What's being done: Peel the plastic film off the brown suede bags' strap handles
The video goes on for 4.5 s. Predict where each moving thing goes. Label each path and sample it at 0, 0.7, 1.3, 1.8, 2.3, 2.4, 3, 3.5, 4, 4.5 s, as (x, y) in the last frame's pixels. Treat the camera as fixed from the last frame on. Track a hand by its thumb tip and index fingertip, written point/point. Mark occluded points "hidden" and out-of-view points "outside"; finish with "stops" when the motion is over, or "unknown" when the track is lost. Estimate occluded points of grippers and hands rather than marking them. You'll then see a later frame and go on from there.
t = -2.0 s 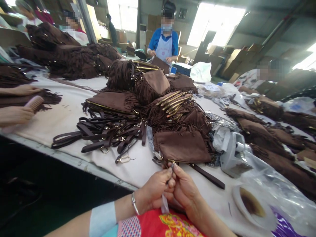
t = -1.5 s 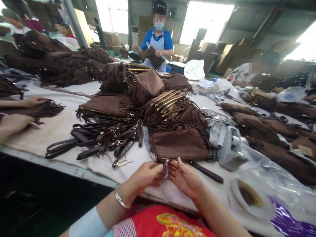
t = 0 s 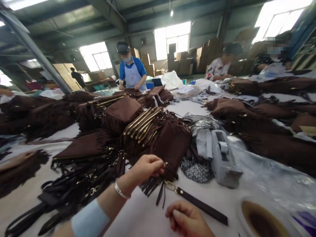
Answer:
dark brown wrist strap with gold clasp: (198, 203) outside (159, 223) (156, 220) (154, 236) (155, 234) outside (165, 194) (160, 196) (161, 202)
long clear plastic sleeve: hidden hidden hidden (183, 148) (167, 224) (165, 213) (169, 203) (175, 223) outside outside
left hand: (164, 163)/(164, 166) (171, 206)/(169, 213) (161, 198)/(163, 199) (159, 198)/(162, 200) (159, 210)/(163, 205) (162, 211)/(159, 206) (156, 216)/(164, 217) (154, 197)/(157, 191) (154, 200)/(157, 192) (156, 211)/(158, 203)
right hand: (172, 213)/(167, 220) outside (182, 204)/(182, 207) (183, 168)/(179, 171) (164, 203)/(167, 208) (163, 187)/(166, 190) (166, 198)/(178, 207) (172, 223)/(181, 236) (170, 223)/outside (166, 226)/(167, 219)

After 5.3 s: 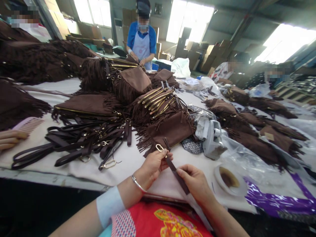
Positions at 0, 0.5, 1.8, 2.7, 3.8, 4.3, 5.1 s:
dark brown wrist strap with gold clasp: (174, 170) (179, 183) (183, 186) (185, 186) (168, 188) (143, 184) (145, 187)
long clear plastic sleeve: (197, 205) (186, 197) (184, 188) (185, 188) (168, 189) (143, 184) (145, 187)
left hand: (167, 150)/(168, 152) (163, 152)/(166, 158) (167, 160)/(169, 162) (164, 158)/(169, 158) (169, 159)/(167, 169) (166, 167)/(158, 170) (163, 166)/(162, 174)
right hand: (177, 170)/(177, 173) (170, 158)/(172, 162) (174, 166)/(175, 172) (177, 164)/(176, 171) (161, 169)/(161, 177) (168, 158)/(163, 154) (164, 165)/(161, 164)

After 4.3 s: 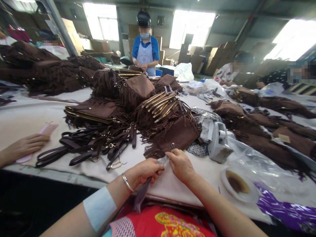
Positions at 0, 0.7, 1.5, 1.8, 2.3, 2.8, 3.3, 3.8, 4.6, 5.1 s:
dark brown wrist strap with gold clasp: (147, 184) (148, 187) (147, 190) (147, 191) (155, 178) (160, 175) (160, 173) (159, 174) (160, 176) (159, 180)
long clear plastic sleeve: (147, 184) (148, 187) (147, 190) (147, 191) (162, 169) (164, 167) (164, 167) (161, 170) (162, 172) (161, 176)
left hand: (168, 168)/(161, 171) (166, 167)/(165, 175) (163, 174)/(163, 177) (164, 170)/(161, 178) (166, 167)/(163, 176) (166, 166)/(164, 177) (167, 168)/(163, 179) (160, 174)/(160, 181) (158, 172)/(158, 178) (163, 177)/(161, 180)
right hand: (171, 159)/(166, 156) (167, 166)/(164, 165) (164, 168)/(164, 171) (165, 166)/(165, 168) (225, 141)/(223, 138) (229, 142)/(229, 145) (227, 157)/(227, 160) (159, 169)/(163, 176) (164, 175)/(161, 176) (164, 179)/(167, 177)

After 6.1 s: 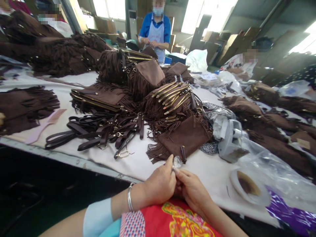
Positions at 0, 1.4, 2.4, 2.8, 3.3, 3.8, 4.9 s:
dark brown wrist strap with gold clasp: (175, 171) (174, 193) (171, 176) (171, 173) (170, 172) (173, 179) (170, 171)
long clear plastic sleeve: (176, 167) (174, 193) (172, 175) (172, 171) (172, 169) (173, 178) (172, 168)
left hand: (176, 175)/(173, 156) (173, 171)/(172, 173) (174, 178)/(173, 186) (170, 177)/(169, 183) (172, 177)/(170, 182) (173, 170)/(171, 184) (172, 172)/(168, 181)
right hand: (176, 170)/(177, 180) (177, 174)/(175, 182) (177, 171)/(178, 178) (177, 170)/(180, 178) (176, 168)/(177, 174) (175, 173)/(178, 181) (174, 168)/(173, 176)

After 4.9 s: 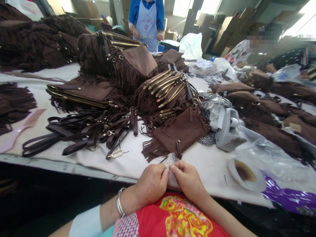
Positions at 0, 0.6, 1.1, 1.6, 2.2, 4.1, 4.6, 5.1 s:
brown suede fringed pouch: (179, 132) (179, 132) (179, 132) (187, 128) (190, 136) (189, 111) (189, 111) (184, 118)
dark brown wrist strap with gold clasp: (167, 168) (168, 176) (164, 161) (149, 151) (143, 143) stops
long clear plastic sleeve: (169, 165) (169, 175) (164, 161) (149, 151) (143, 143) stops
left hand: (169, 169)/(166, 179) (171, 168)/(170, 180) (165, 176)/(160, 183) (148, 145)/(148, 139) (188, 131)/(188, 133) unknown

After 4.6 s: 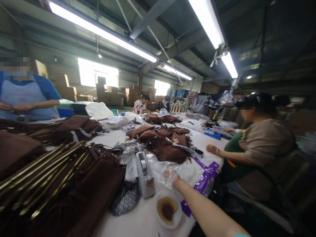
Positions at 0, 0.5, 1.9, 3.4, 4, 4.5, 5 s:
brown suede fringed pouch: (99, 192) (94, 204) (94, 206) (94, 208) (93, 208) (93, 208) (94, 206)
roll of clear film: (168, 210) (168, 210) (162, 222) (163, 221) (168, 213) (160, 232) (160, 232)
small piece of clear film: hidden (176, 175) outside outside outside outside outside

